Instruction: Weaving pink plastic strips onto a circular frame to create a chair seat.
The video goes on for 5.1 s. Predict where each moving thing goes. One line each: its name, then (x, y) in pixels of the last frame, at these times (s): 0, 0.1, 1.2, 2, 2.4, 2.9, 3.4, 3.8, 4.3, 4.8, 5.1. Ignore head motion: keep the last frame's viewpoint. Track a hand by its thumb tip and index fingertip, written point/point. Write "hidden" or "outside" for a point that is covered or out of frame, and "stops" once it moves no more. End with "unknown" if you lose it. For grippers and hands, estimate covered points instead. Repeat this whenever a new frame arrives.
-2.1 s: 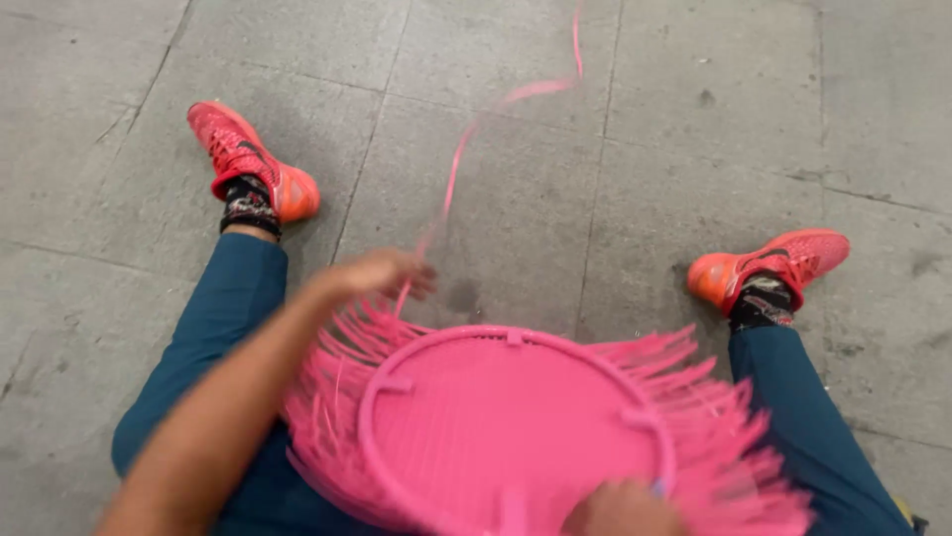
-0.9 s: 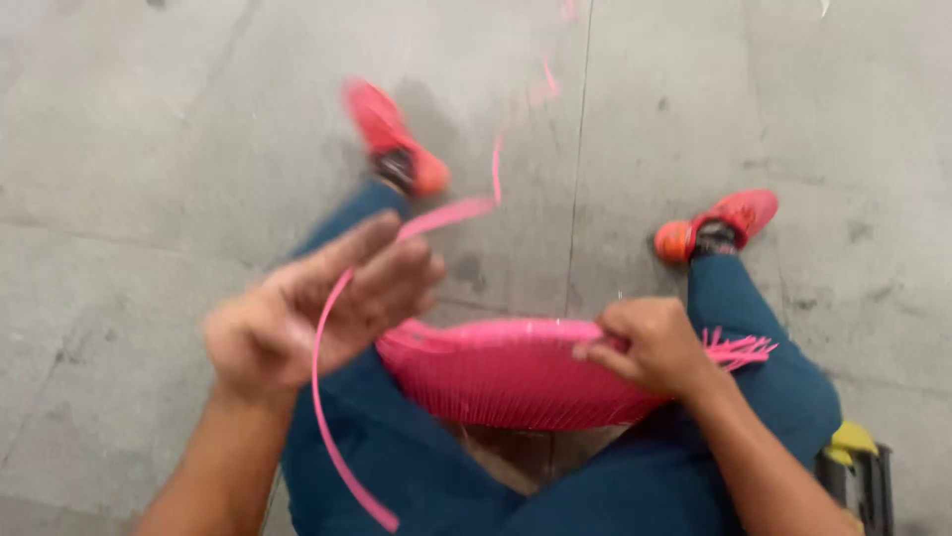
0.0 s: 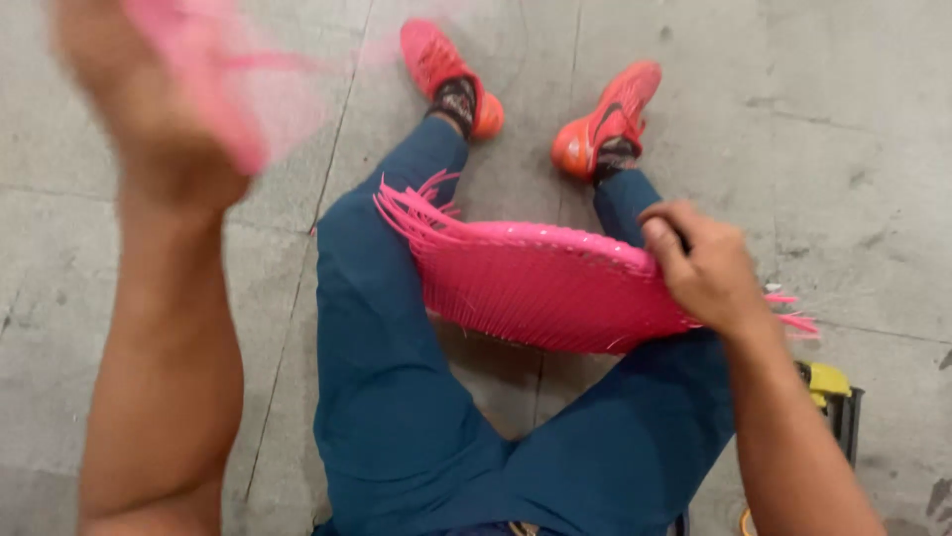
pink woven circular chair seat: (558, 286) (556, 286) (523, 289) (505, 297) (511, 294) (514, 291) (517, 293) (525, 291) (523, 285) (529, 284) (525, 278)
long pink plastic strip: (223, 74) (420, 106) (409, 165) (438, 165) (503, 205) (502, 231) (498, 230) (420, 153) (570, 267) (429, 154) (431, 158)
metal weaving tool with blue handle: (672, 235) (664, 223) (546, 231) (576, 222) (539, 233) (531, 243) (547, 242) (536, 246) (655, 285) (634, 245) (622, 264)
left hand: (265, 23)/outside (400, 102)/(372, 71) (494, 206)/(484, 199) (518, 205)/(513, 207) (504, 183)/(498, 188) (493, 220)/(485, 227) (503, 230)/(482, 228) (512, 233)/(510, 220) (550, 252)/(561, 253) (524, 201)/(514, 198) (523, 209)/(514, 206)
right hand: (652, 231)/(649, 219) (658, 224)/(655, 209) (591, 247)/(541, 226) (529, 250)/(518, 222) (550, 253)/(527, 234) (550, 257)/(553, 248) (564, 264)/(538, 240) (521, 259)/(556, 265) (598, 280)/(623, 303) (581, 266)/(564, 237) (564, 260)/(572, 252)

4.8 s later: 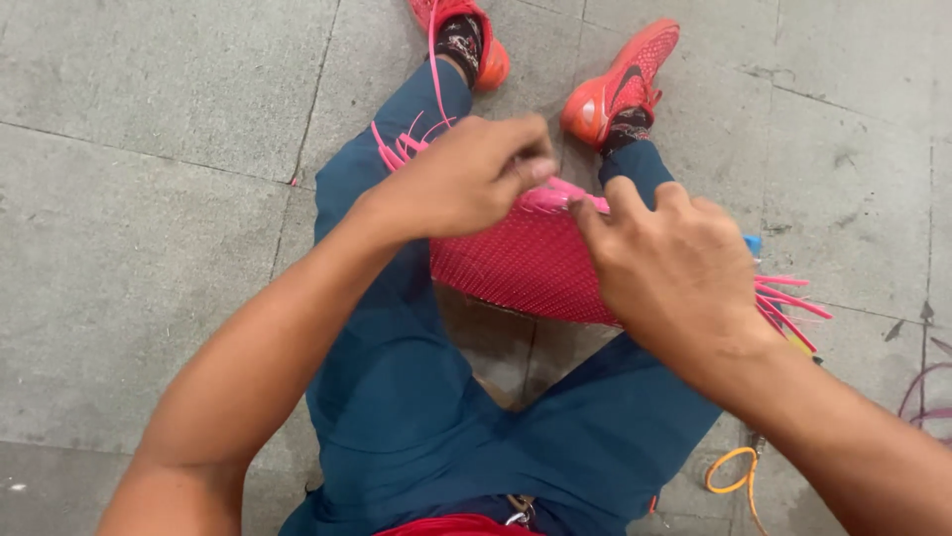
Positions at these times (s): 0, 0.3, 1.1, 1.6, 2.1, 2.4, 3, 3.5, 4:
pink woven circular chair seat: (547, 261) (543, 253) (550, 262) (551, 253) (589, 259) (621, 275) (588, 256) (584, 253) (574, 255)
long pink plastic strip: (440, 97) (441, 101) (449, 97) (453, 84) (604, 298) (635, 368) (561, 204) (520, 197) (548, 198)
metal weaving tool with blue handle: (669, 226) (651, 245) (589, 226) (571, 233) (698, 433) (729, 523) (639, 240) (600, 239) (615, 215)
left hand: (548, 165)/(535, 159) (545, 174)/(532, 169) (529, 191)/(514, 183) (523, 187)/(519, 181) (522, 205)/(527, 193) (556, 274)/(572, 278) (537, 198)/(532, 191) (527, 191)/(516, 186) (552, 190)/(529, 196)
right hand: (607, 245)/(589, 210) (587, 236)/(596, 227) (579, 223)/(601, 222) (546, 243)/(597, 239) (642, 392)/(684, 425) (681, 472)/(721, 502) (640, 267)/(618, 211) (570, 230)/(608, 217) (624, 228)/(616, 207)

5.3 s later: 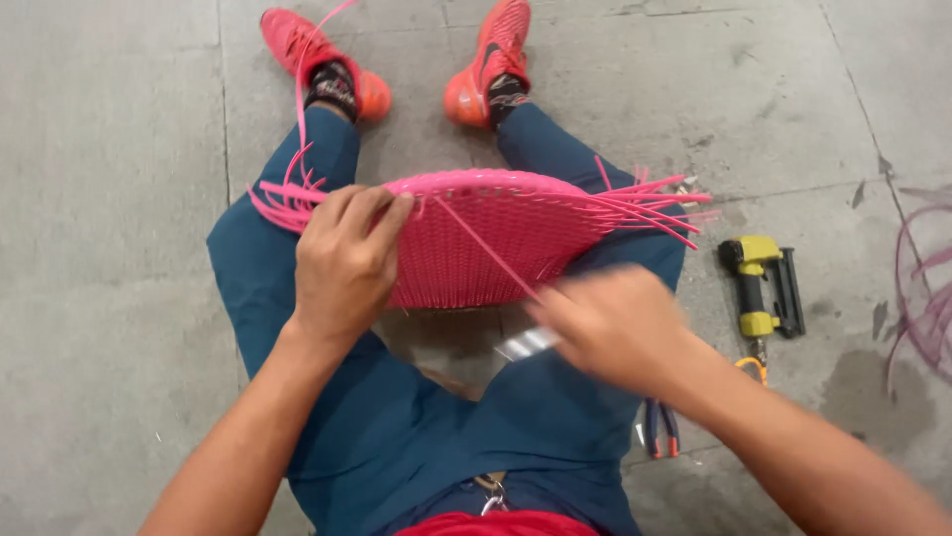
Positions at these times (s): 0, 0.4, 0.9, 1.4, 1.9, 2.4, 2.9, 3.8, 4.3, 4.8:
pink woven circular chair seat: (476, 238) (452, 253) (452, 253) (462, 236) (481, 239) (472, 238) (481, 241) (484, 233) (489, 235) (484, 241)
long pink plastic strip: (483, 246) (566, 337) (474, 189) (437, 211) (453, 198) (446, 192) (473, 197) (478, 191) (491, 188) (469, 220)
metal weaving tool with blue handle: (543, 339) (619, 408) (655, 314) (511, 221) (510, 194) (513, 199) (501, 218) (544, 207) (531, 194) (494, 202)
left hand: (391, 229)/(406, 194) (545, 325)/(544, 316) (592, 233)/(589, 234) (413, 223)/(408, 225) (450, 201)/(432, 220) (447, 198)/(426, 200) (462, 221)/(458, 193) (467, 201)/(454, 207) (486, 191)/(468, 195) (485, 245)/(463, 233)
right hand: (542, 319)/(558, 315) (591, 383)/(638, 394) (648, 344)/(652, 314) (539, 259)/(515, 217) (527, 212)/(509, 186) (528, 221)/(534, 201) (516, 215)/(526, 215) (577, 245)/(559, 201) (526, 206)/(537, 201) (499, 209)/(518, 209)

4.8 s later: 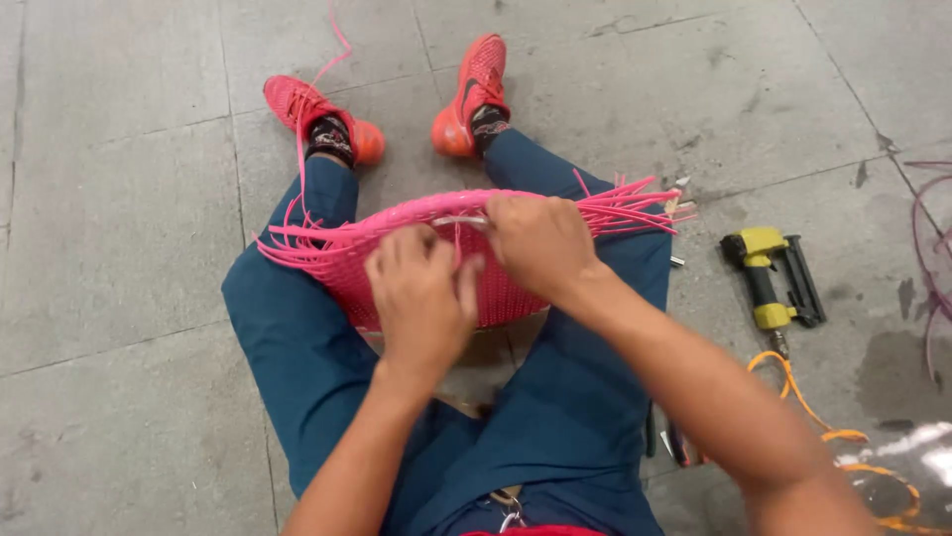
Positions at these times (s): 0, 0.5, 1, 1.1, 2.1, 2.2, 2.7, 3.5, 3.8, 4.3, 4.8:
pink woven circular chair seat: (469, 261) (444, 257) (473, 262) (474, 257) (482, 259) (477, 260) (459, 258) (473, 241) (477, 243) (488, 262) (474, 248)
long pink plastic strip: (457, 243) (587, 275) (466, 221) (471, 216) (484, 225) (482, 229) (529, 237) (490, 208) (479, 222) (577, 264) (527, 224)
metal weaving tool with blue handle: (483, 222) (649, 287) (539, 206) (537, 199) (519, 215) (556, 232) (609, 202) (613, 188) (581, 209) (534, 233) (571, 202)
left hand: (475, 264)/(452, 255) (569, 284)/(559, 278) (437, 233)/(437, 233) (443, 228)/(440, 228) (488, 237)/(478, 231) (481, 242)/(474, 230) (510, 243)/(507, 255) (468, 210)/(469, 209) (484, 211)/(471, 217) (494, 224)/(476, 230) (498, 239)/(488, 233)
right hand: (489, 228)/(508, 226) (645, 294)/(655, 276) (547, 225)/(520, 197) (545, 219)/(524, 191) (524, 221)/(549, 211) (575, 215)/(585, 215) (611, 217)/(623, 202) (562, 219)/(536, 206) (546, 219)/(528, 205) (530, 229)/(522, 222) (555, 225)/(554, 204)

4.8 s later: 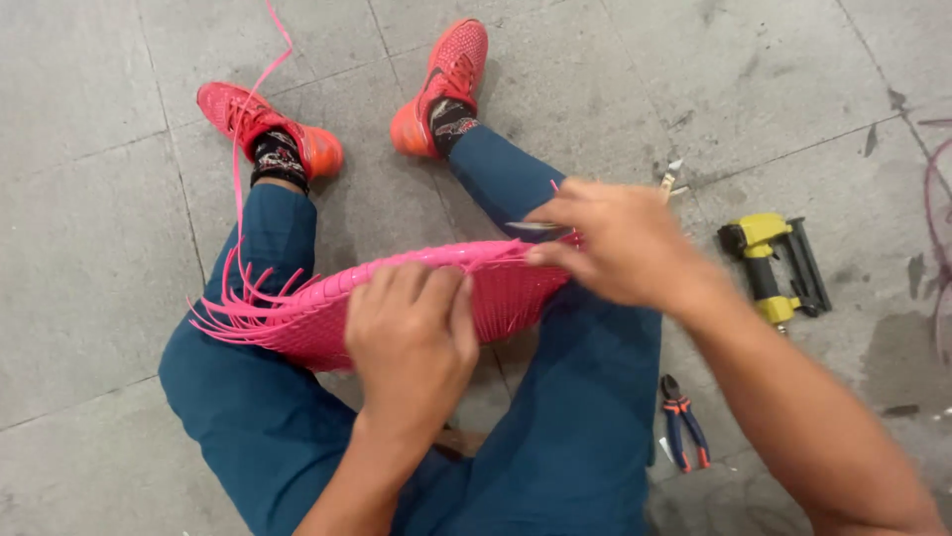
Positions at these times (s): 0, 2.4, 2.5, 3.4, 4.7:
pink woven circular chair seat: (439, 298) (475, 308) stops
long pink plastic strip: (498, 262) (249, 282) (172, 324) (209, 401) outside
metal weaving tool with blue handle: (550, 226) hidden hidden hidden outside
scissors with dark green handles: hidden hidden (643, 372) (361, 369) hidden
left hand: (465, 289)/(451, 284) (236, 287)/(233, 292) (170, 324)/(173, 334) (189, 420)/(219, 428) outside

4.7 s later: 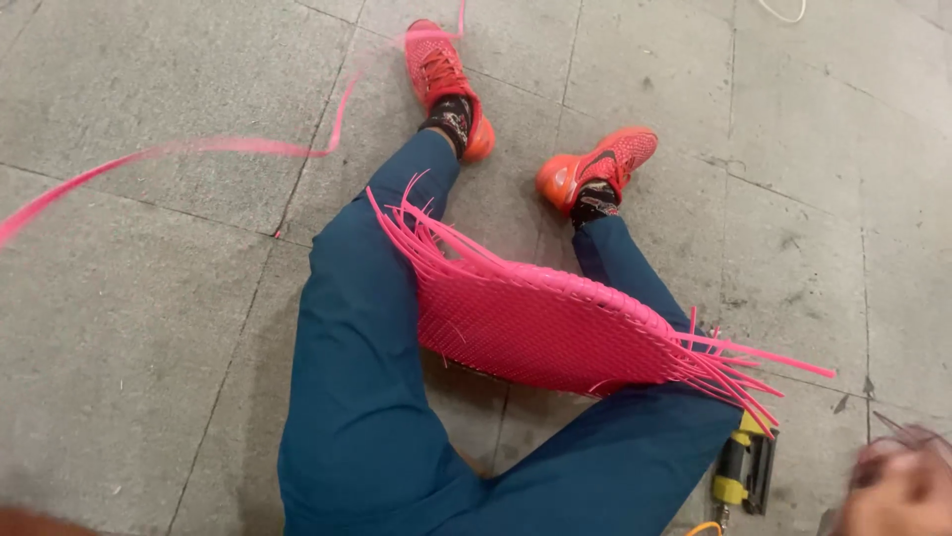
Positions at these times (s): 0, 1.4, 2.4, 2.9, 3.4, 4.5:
pink woven circular chair seat: (543, 325) (527, 326) (516, 333) (522, 332) (529, 319) (520, 319)
long pink plastic strip: (149, 153) (418, 156) (409, 163) (407, 157) (449, 161) (434, 161)
metal weaving tool with blue handle: (900, 435) (628, 254) (625, 299) (605, 330) (668, 318) (618, 298)
left hand: (118, 262)/(170, 236) (503, 233)/(475, 245) (520, 268)/(496, 251) (534, 247)/(518, 244) (429, 191)/(439, 229) (523, 233)/(510, 222)
right hand: (790, 474)/(787, 453) (561, 287)/(560, 283) (576, 308)/(553, 286) (563, 313)/(601, 338) (613, 320)/(573, 280) (572, 286)/(561, 266)

